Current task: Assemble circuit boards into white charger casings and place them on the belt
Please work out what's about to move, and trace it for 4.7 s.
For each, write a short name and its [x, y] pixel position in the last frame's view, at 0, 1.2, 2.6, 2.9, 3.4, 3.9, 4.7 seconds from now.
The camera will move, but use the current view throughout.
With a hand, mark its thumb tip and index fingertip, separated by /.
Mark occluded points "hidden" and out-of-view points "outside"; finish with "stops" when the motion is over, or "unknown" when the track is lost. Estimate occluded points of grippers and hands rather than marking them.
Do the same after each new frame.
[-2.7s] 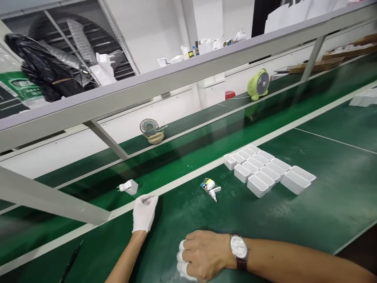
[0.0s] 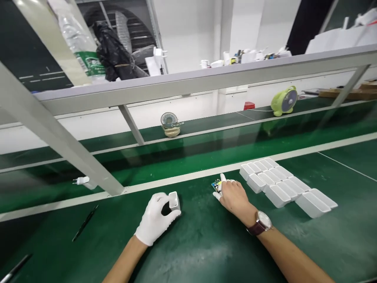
white charger casing: [174, 200] [175, 213] [168, 202] stops
circuit board with wired plug cap: [217, 186] [196, 205] [192, 214] [195, 219] stops
left hand: [176, 209]/[173, 200] [176, 222]/[177, 203] [188, 224]/[182, 214] [192, 229]/[186, 220] [191, 226]/[188, 219] stops
right hand: [220, 190]/[223, 187] [204, 215]/[195, 197] [200, 223]/[192, 204] [202, 226]/[192, 211] [198, 227]/[186, 217] [195, 224]/[182, 216] [196, 225]/[183, 216]

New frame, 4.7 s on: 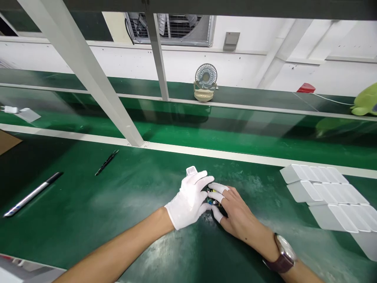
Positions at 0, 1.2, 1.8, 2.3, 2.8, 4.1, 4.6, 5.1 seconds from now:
white charger casing: [192, 171] [192, 171] [197, 183] [201, 189] [204, 196] [207, 200] [215, 197] [213, 198]
circuit board with wired plug cap: [211, 198] [215, 197] [224, 193] [224, 195] [216, 200] [214, 199] [218, 199] [209, 188]
left hand: [211, 203]/[208, 198] [201, 196]/[190, 158] [196, 188]/[198, 164] [197, 195]/[205, 169] [201, 200]/[210, 175] [200, 200]/[216, 178] [212, 201]/[220, 192] [209, 191]/[210, 182]
right hand: [217, 205]/[205, 192] [225, 208]/[220, 184] [234, 203]/[235, 185] [235, 206]/[242, 190] [230, 210]/[224, 200] [226, 211]/[219, 198] [222, 217]/[227, 193] [223, 207]/[220, 190]

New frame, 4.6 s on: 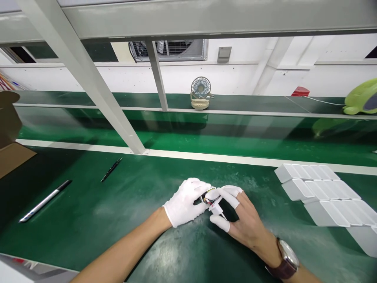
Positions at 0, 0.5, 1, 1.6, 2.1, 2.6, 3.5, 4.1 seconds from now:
white charger casing: [210, 197] [208, 195] [208, 191] [198, 205] [190, 206] [201, 201] [204, 197] [193, 195]
circuit board with wired plug cap: [213, 198] [208, 182] [210, 174] [188, 208] [171, 211] [198, 201] [195, 201] [196, 180]
left hand: [208, 201]/[215, 192] [204, 190]/[206, 183] [204, 192]/[199, 187] [195, 184]/[197, 172] [190, 182]/[193, 170] [198, 184]/[199, 179] [208, 206]/[205, 180] [209, 208]/[204, 179]
right hand: [216, 215]/[219, 191] [218, 206]/[214, 189] [217, 207]/[209, 198] [212, 207]/[202, 197] [206, 207]/[196, 199] [206, 204]/[197, 194] [214, 189]/[202, 188] [213, 195]/[209, 184]

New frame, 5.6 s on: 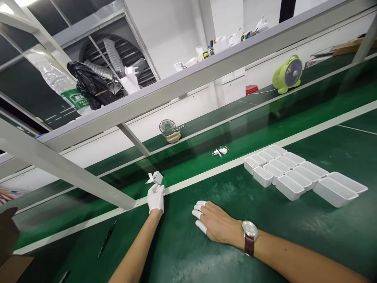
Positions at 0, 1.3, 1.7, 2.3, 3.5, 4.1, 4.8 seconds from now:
white charger casing: [263, 176] [263, 176] [259, 173] [189, 194] [188, 207] [188, 207] [186, 215]
circuit board with wired plug cap: [221, 151] [221, 151] [221, 151] [221, 151] [186, 169] [205, 196] [204, 213]
left hand: [165, 185]/[161, 182] [242, 195]/[245, 186] [273, 200]/[272, 186] [192, 207]/[197, 205] [194, 173]/[191, 163] [187, 198]/[180, 182] [190, 225]/[187, 207]
right hand: [199, 223]/[193, 214] [201, 222]/[198, 218] [202, 224]/[198, 220] [200, 219]/[192, 217] [204, 196]/[206, 178] [207, 196]/[203, 185] [217, 220]/[207, 209]

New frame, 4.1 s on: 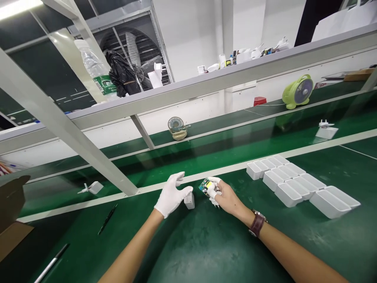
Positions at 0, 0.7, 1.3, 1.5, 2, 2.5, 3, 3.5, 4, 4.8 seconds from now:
white charger casing: [189, 199] [187, 205] [186, 211] [187, 212] [189, 214] stops
circuit board with wired plug cap: [209, 188] [197, 202] [184, 195] [179, 203] [176, 205] [177, 206] [179, 204] [179, 205] stops
left hand: [192, 189]/[186, 174] [190, 215]/[188, 198] [194, 216]/[189, 206] [192, 214]/[190, 215] [193, 216]/[192, 214] [194, 216]/[193, 209] [193, 212]/[190, 217] [195, 214]/[193, 210] [195, 216]/[194, 207] [195, 216]/[193, 206]
right hand: [209, 191]/[206, 180] [215, 214]/[207, 203] [207, 207]/[200, 190] [206, 216]/[197, 196] [202, 220]/[191, 202] stops

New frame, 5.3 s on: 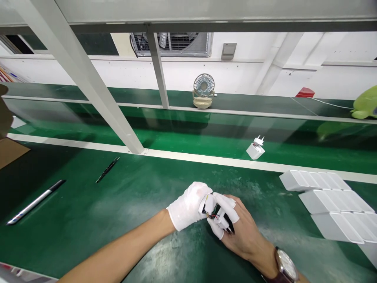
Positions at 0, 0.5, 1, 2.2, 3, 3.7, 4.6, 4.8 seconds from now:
white charger casing: [207, 204] [209, 201] [209, 202] [200, 201] [204, 202] stops
circuit board with wired plug cap: [211, 206] [206, 192] [207, 193] [200, 194] [203, 194] stops
left hand: [212, 208]/[209, 204] [212, 213]/[212, 196] [206, 205]/[207, 180] [189, 180]/[196, 171] [203, 188]/[205, 180] stops
right hand: [215, 218]/[215, 197] [222, 209]/[217, 194] [218, 211]/[212, 200] [212, 208]/[203, 202] [211, 209]/[211, 191] [213, 209]/[209, 201] [211, 212]/[209, 194] [212, 208]/[206, 195]

